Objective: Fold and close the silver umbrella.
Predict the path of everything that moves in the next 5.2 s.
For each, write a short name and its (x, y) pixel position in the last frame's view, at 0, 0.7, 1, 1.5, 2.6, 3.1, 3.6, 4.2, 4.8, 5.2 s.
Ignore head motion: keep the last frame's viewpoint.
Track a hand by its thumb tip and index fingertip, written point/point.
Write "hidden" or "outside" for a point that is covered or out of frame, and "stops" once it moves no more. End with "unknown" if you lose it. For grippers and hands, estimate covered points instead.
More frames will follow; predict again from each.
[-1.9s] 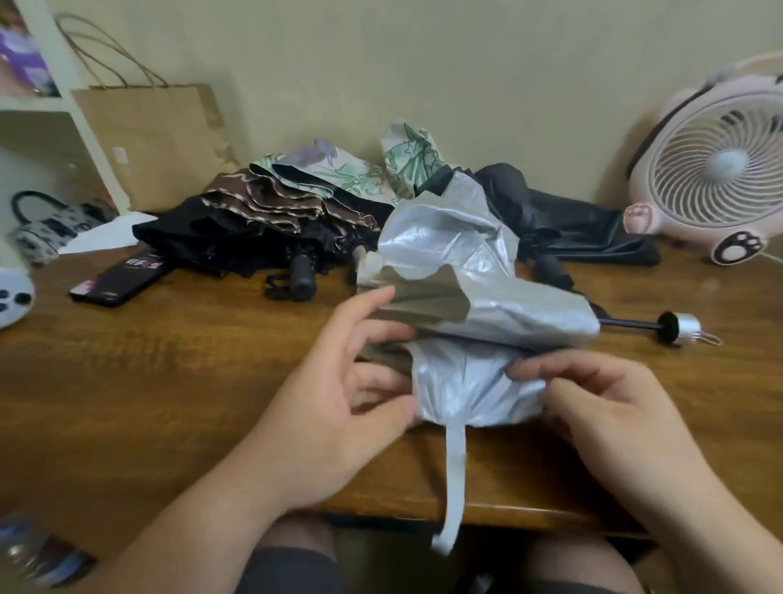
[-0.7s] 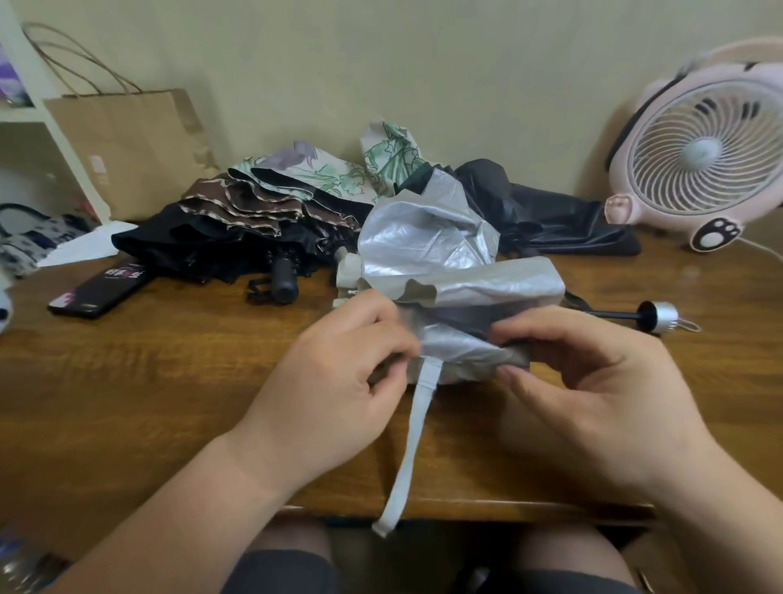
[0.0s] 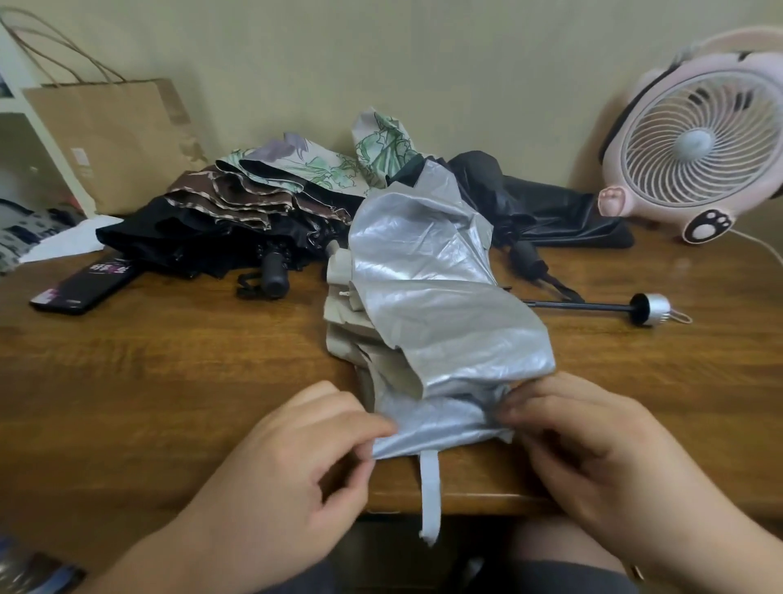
left hand: (367, 459)/(397, 434) (404, 487)/(397, 479) (419, 517)/(406, 460) (458, 447)/(414, 379) (440, 477)/(442, 410) (485, 475)/(502, 387) (448, 427)/(462, 386) (471, 456)/(462, 440) (471, 436)/(508, 380) (463, 418)/(484, 367)
right hand: (522, 430)/(497, 422) (505, 463)/(490, 458) (549, 376)/(580, 344) (510, 390)/(539, 328) (511, 442)/(496, 385) (529, 409)/(532, 369) (488, 425)/(501, 339) (529, 435)/(510, 409) (502, 422)/(529, 453) (465, 360)/(465, 312)

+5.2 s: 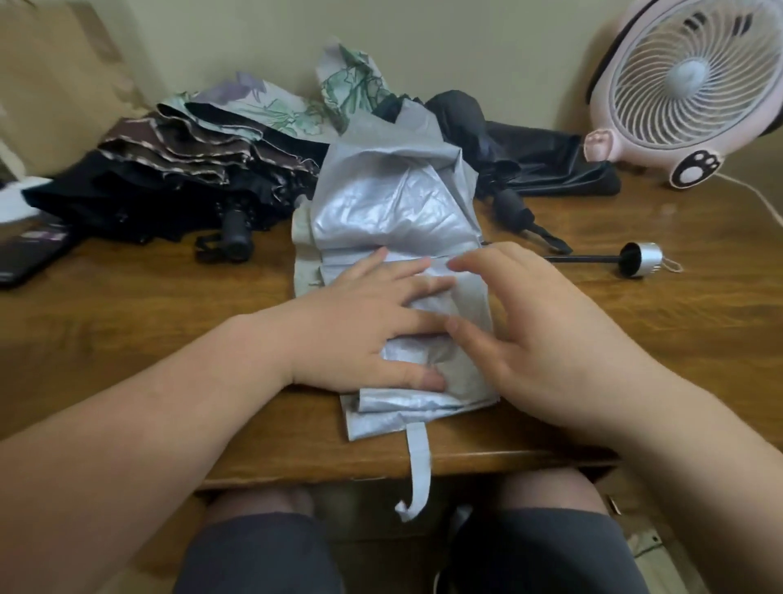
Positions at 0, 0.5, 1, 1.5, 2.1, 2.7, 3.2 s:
silver folding umbrella: (396, 267) (391, 267) (396, 263) (403, 264) (407, 258) (402, 252) (400, 249)
left hand: (448, 376)/(469, 322) (384, 419)/(425, 299) (402, 368)/(394, 249) (394, 285)/(406, 257) (394, 299)/(434, 288) (458, 355)/(480, 296) (454, 394)/(504, 344)
right hand: (448, 315)/(447, 263) (387, 366)/(420, 264) (399, 385)/(427, 270) (487, 271)/(472, 232) (478, 262)/(464, 246) (476, 265)/(460, 253) (476, 264)/(459, 251)

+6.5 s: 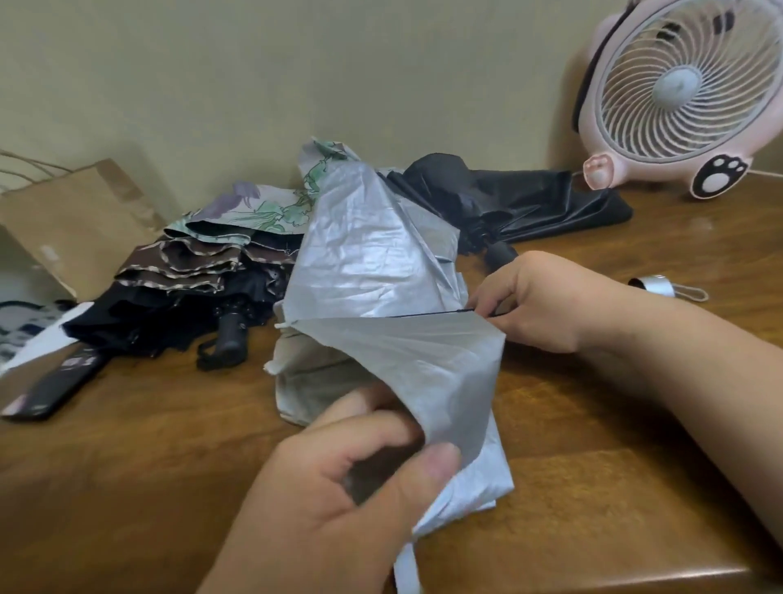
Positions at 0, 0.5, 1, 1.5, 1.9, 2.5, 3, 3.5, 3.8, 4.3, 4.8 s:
silver folding umbrella: (387, 326) (380, 357) (382, 363) (387, 366) (379, 370) (376, 370) (374, 367) (383, 381) (375, 382) stops
left hand: (488, 486)/(486, 440) (372, 460)/(391, 400) (339, 447)/(380, 354) (371, 463)/(403, 389) (347, 439)/(380, 388) (356, 446)/(406, 389) (367, 477)/(393, 406) (353, 446)/(380, 397) (383, 528)/(402, 469) (379, 501)/(302, 527) (465, 523)/(467, 408)
right hand: (474, 327)/(465, 333) (484, 390)/(446, 339) (450, 369)/(442, 351) (454, 411)/(477, 411) (460, 459)/(429, 415) (437, 437)/(425, 440) (420, 412)/(410, 429) (474, 471)/(477, 471) (480, 486)/(489, 478) (464, 461)/(511, 496) (485, 491)/(513, 516)

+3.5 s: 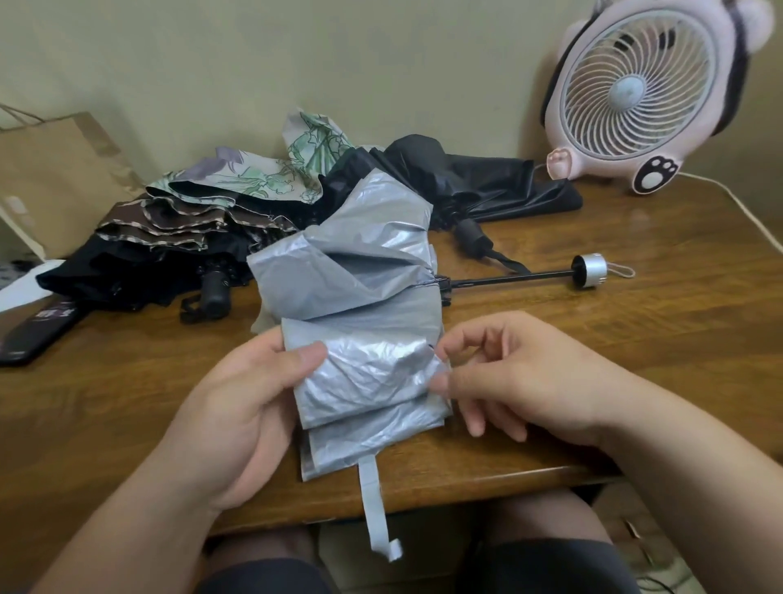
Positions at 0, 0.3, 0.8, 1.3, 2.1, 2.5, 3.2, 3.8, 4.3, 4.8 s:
silver folding umbrella: (362, 314) (356, 313) (354, 319) (353, 320) (350, 313) (349, 303) (346, 309) (338, 314) (339, 309) (340, 307)
left hand: (338, 356)/(358, 330) (359, 421)/(375, 379) (355, 412)/(291, 428) (423, 427)/(430, 348) (429, 419)/(436, 329) (408, 393)/(415, 316) (341, 411)/(383, 375) (358, 464)/(380, 407) (331, 324)/(336, 308) (318, 367)/(343, 345)
right hand: (432, 386)/(435, 390) (436, 396)/(444, 391) (424, 378)/(459, 401) (440, 406)/(460, 419) (430, 343)/(458, 353) (401, 350)/(409, 331) (405, 396)/(411, 293) (363, 398)/(372, 324) (360, 400)/(380, 315) (384, 359)/(389, 347)

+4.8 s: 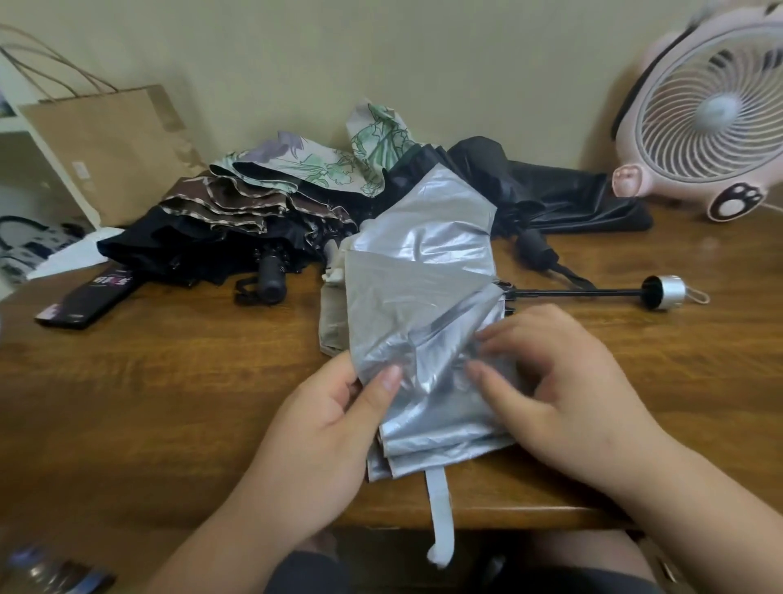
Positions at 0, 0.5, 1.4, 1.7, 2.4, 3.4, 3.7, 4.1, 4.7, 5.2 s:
left hand: (400, 369)/(426, 349) (397, 390)/(427, 359) (395, 396)/(430, 353) (393, 395)/(430, 352) (400, 390)/(430, 349) (398, 396)/(365, 432) (491, 319)/(478, 268) (504, 374)/(477, 294) (477, 480)/(454, 361) (433, 396)/(429, 347)
right hand: (467, 369)/(464, 356) (404, 361)/(384, 322) (469, 345)/(481, 344) (471, 355)/(503, 362) (503, 334)/(508, 297) (510, 379)/(513, 336) (489, 400)/(490, 375) (514, 363)/(515, 356) (404, 337)/(414, 281) (404, 330)/(430, 266)

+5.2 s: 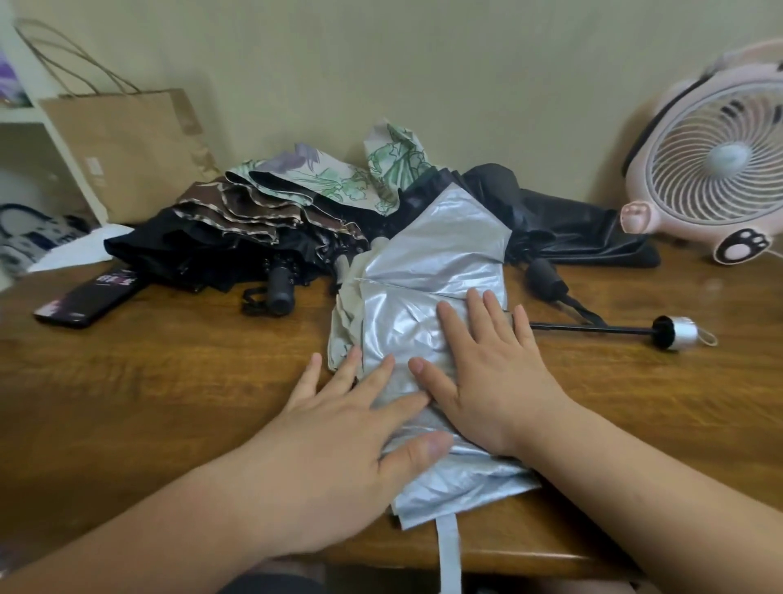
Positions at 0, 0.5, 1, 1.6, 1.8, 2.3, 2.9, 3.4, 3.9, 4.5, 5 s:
silver folding umbrella: (431, 331) (434, 321) (437, 332) (433, 326) (438, 324) (439, 318) (440, 317) (433, 311) (437, 326) (449, 345) (451, 348)
left hand: (448, 430)/(440, 374) (446, 358)/(443, 291) (430, 349)/(445, 278) (458, 382)/(462, 302) (461, 386)/(462, 301) (471, 415)/(464, 295) (472, 409)/(464, 295) (476, 413)/(508, 343) (518, 492)/(472, 483) (444, 383)/(387, 352) (417, 410)/(419, 378)
right hand: (415, 355)/(443, 291) (425, 362)/(452, 289) (419, 448)/(424, 357) (431, 444)/(398, 421) (522, 224)/(517, 230) (490, 197)/(504, 210) (501, 198)/(507, 217) (506, 196)/(494, 203) (492, 373)/(491, 347) (502, 372)/(512, 330) (494, 375)/(511, 342)

